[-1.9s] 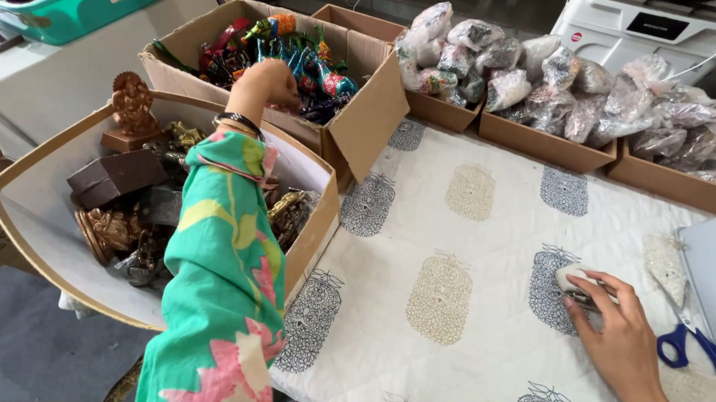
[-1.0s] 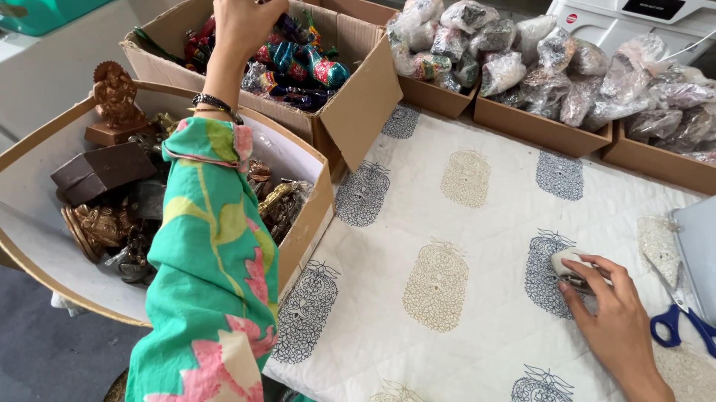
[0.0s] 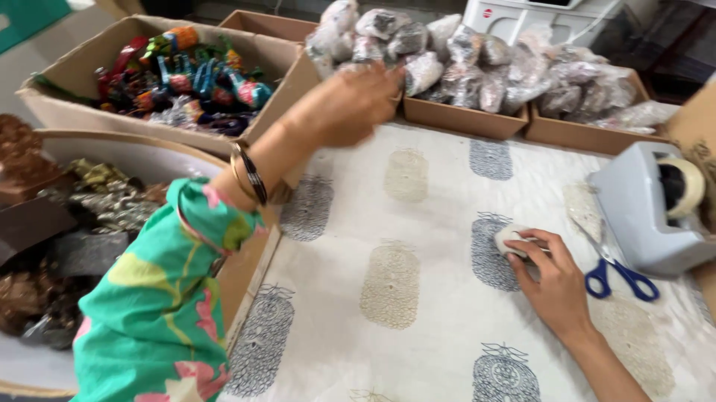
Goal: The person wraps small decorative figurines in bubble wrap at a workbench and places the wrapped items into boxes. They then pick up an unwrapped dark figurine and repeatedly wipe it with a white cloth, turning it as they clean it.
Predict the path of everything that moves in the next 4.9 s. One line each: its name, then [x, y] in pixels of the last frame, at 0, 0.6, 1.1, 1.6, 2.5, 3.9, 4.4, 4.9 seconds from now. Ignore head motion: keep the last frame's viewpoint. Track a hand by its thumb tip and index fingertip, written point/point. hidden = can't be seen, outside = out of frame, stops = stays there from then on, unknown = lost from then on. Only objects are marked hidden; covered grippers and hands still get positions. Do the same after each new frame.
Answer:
dark blue horse figurine with red saddle: hidden [454, 252] [454, 252] [454, 252] [454, 252] [508, 236] [517, 238] [531, 249]
white cleaning cloth: [511, 239] [509, 240] [504, 238] [504, 242] [509, 241] [521, 244] [524, 246] [528, 246]
left hand: [372, 120]/[374, 106] [351, 61]/[355, 41] [165, 44]/[143, 26] [182, 62]/[171, 60] [356, 65]/[356, 35] [507, 271]/[508, 232] [508, 273]/[514, 229] [510, 272]/[523, 223]
right hand: [509, 258]/[509, 242] [510, 258]/[507, 246] [505, 260]/[502, 245] [506, 261]/[504, 247] [512, 262]/[507, 246] [536, 255]/[529, 246] [539, 259]/[532, 254] [547, 255]/[533, 240]

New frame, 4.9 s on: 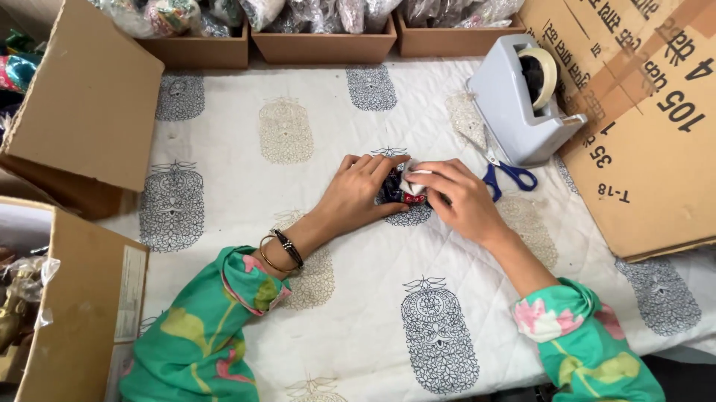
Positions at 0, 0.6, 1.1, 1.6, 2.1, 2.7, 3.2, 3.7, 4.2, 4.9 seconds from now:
dark blue horse figurine with red saddle: [405, 193] [401, 183] [409, 195] [417, 191] [419, 192] [420, 189] [412, 183] [397, 194] [414, 188] [394, 190]
white cleaning cloth: [415, 181] [397, 193] [425, 176] [439, 170] [459, 180] [462, 173] [437, 178] [412, 176] [456, 167] [410, 191]
left hand: [405, 213]/[404, 158] [403, 213]/[403, 152] [405, 214]/[404, 157] [407, 214]/[405, 158] [409, 215]/[403, 149] [407, 208]/[407, 164] [404, 180]/[392, 158] [409, 213]/[396, 163] [410, 214]/[391, 168] [404, 212]/[389, 172]
right hand: [435, 185]/[418, 173] [416, 202]/[402, 194] [438, 184]/[426, 180] [450, 179]/[439, 176] [465, 178]/[457, 181] [470, 172]/[461, 174] [428, 198]/[427, 174] [423, 186]/[424, 169] [450, 177]/[446, 166] [427, 198]/[421, 189]

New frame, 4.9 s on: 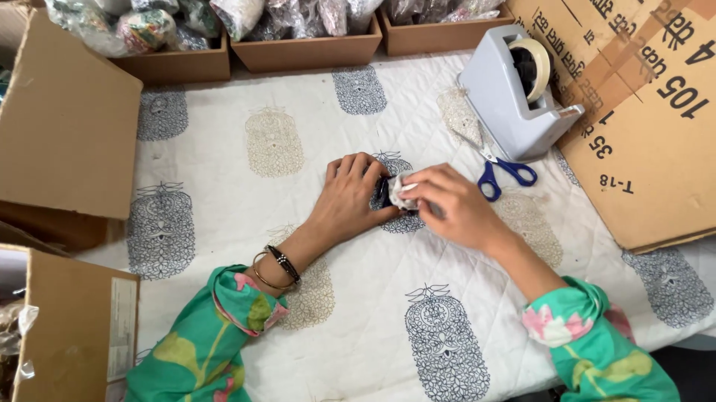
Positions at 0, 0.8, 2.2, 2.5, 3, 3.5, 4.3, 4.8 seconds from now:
dark blue horse figurine with red saddle: [388, 192] [411, 188] [385, 179] [405, 184] [406, 186] [405, 186] [400, 174] [389, 180]
white cleaning cloth: [405, 192] [445, 173] [401, 184] [439, 162] [445, 164] [434, 180] [446, 193] [415, 191]
left hand: [400, 214]/[382, 173] [399, 210]/[388, 171] [397, 194]/[389, 169] [401, 210]/[396, 164] [398, 207]/[396, 162] [400, 207]/[396, 162] [397, 195]/[380, 160] [396, 191]/[388, 165]
right hand: [423, 198]/[416, 190] [451, 175]/[441, 170] [423, 191]/[408, 179] [445, 174]/[433, 163] [448, 176]/[441, 170] [440, 183]/[436, 175] [433, 179]/[443, 190] [410, 215]/[406, 167]

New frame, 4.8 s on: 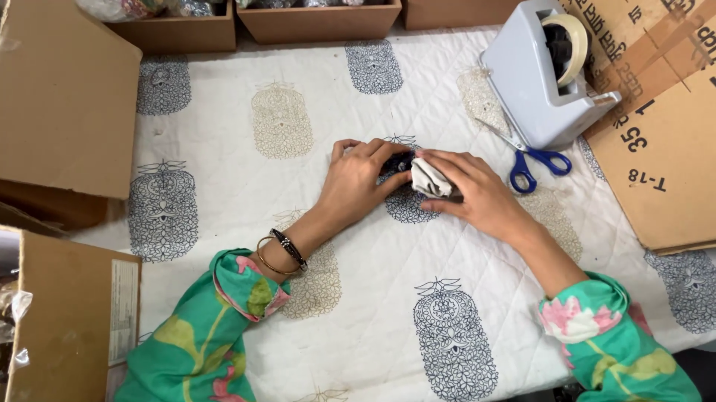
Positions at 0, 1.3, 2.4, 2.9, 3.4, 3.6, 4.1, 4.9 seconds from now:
dark blue horse figurine with red saddle: [403, 165] [439, 176] [415, 200] [404, 178] [425, 147] [435, 154] [405, 167] [434, 189]
white cleaning cloth: [431, 179] [471, 156] [414, 184] [424, 185] [473, 166] [484, 156] [428, 173] [464, 158]
left hand: [410, 178]/[402, 150] [418, 193]/[404, 144] [416, 204]/[405, 149] [404, 184]/[395, 161] [416, 190]/[410, 142] [416, 199]/[419, 142] [412, 195]/[412, 147] [416, 208]/[418, 145]
right hand: [424, 204]/[422, 153] [460, 163]/[471, 136] [418, 195]/[407, 178] [418, 195]/[414, 156] [456, 159]/[454, 141] [470, 144]/[471, 128] [420, 190]/[441, 149] [453, 158]/[464, 145]

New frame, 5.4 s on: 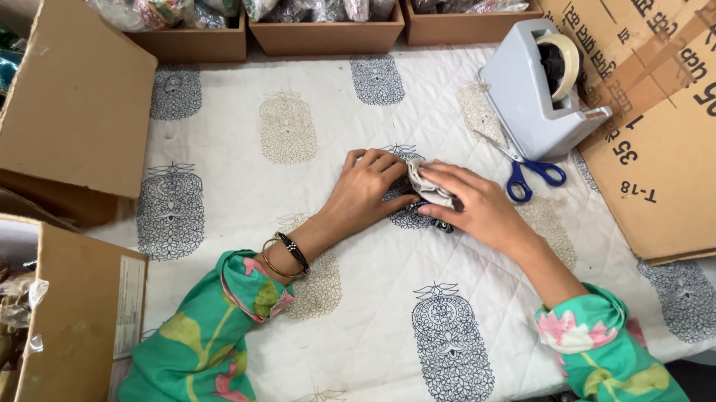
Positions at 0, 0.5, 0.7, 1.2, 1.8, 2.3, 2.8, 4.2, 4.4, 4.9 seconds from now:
dark blue horse figurine with red saddle: [422, 205] [425, 197] [419, 206] [408, 181] [420, 189] [418, 187] [416, 181] [421, 185] [413, 197] [417, 184]
white cleaning cloth: [428, 186] [432, 182] [459, 172] [425, 176] [455, 167] [451, 170] [435, 204] [496, 169] [425, 180] [421, 210]
left hand: [412, 204]/[404, 169] [408, 194]/[411, 171] [410, 179]/[404, 165] [397, 157]/[395, 146] [424, 219]/[413, 161] [415, 206]/[411, 161] [414, 202]/[413, 160] [427, 222]/[422, 149] [421, 226]/[414, 146] [418, 226]/[416, 159]
right hand: [422, 216]/[423, 170] [436, 196]/[441, 182] [460, 173]/[468, 155] [420, 201]/[414, 171] [452, 176]/[453, 160] [449, 174]/[439, 152] [455, 206]/[442, 205] [465, 164]/[481, 158] [413, 213]/[420, 164] [427, 213]/[418, 203]

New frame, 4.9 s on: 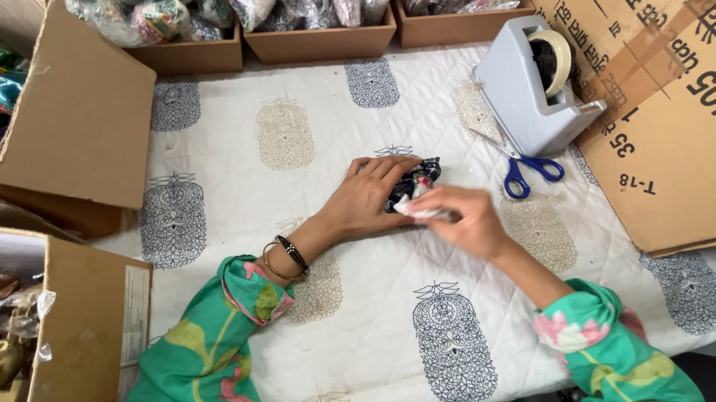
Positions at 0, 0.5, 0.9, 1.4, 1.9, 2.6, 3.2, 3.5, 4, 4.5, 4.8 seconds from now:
dark blue horse figurine with red saddle: [415, 183] [413, 190] [420, 197] [422, 199] [419, 190] [414, 175] [414, 175] [408, 168] [409, 164] [405, 165] [395, 158]
white cleaning cloth: [420, 209] [441, 171] [472, 175] [458, 173] [440, 174] [450, 174] [456, 184] [463, 160] [470, 160] [431, 159] [422, 164]
left hand: [417, 224]/[413, 158] [420, 225]/[410, 164] [419, 229]/[421, 176] [420, 232]/[424, 174] [423, 223]/[410, 163] [417, 195]/[399, 160] [415, 191]/[398, 159] [404, 181]/[389, 154] [405, 181]/[394, 153] [406, 177]/[406, 153] [398, 169]/[398, 147]
right hand: [426, 211]/[416, 201] [435, 178]/[427, 159] [477, 150]/[475, 138] [443, 171]/[445, 166] [458, 164]/[446, 144] [452, 166]/[443, 152] [445, 183]/[440, 163] [456, 164]/[454, 150] [457, 162]/[461, 145] [450, 170]/[437, 157] [438, 177]/[422, 170]

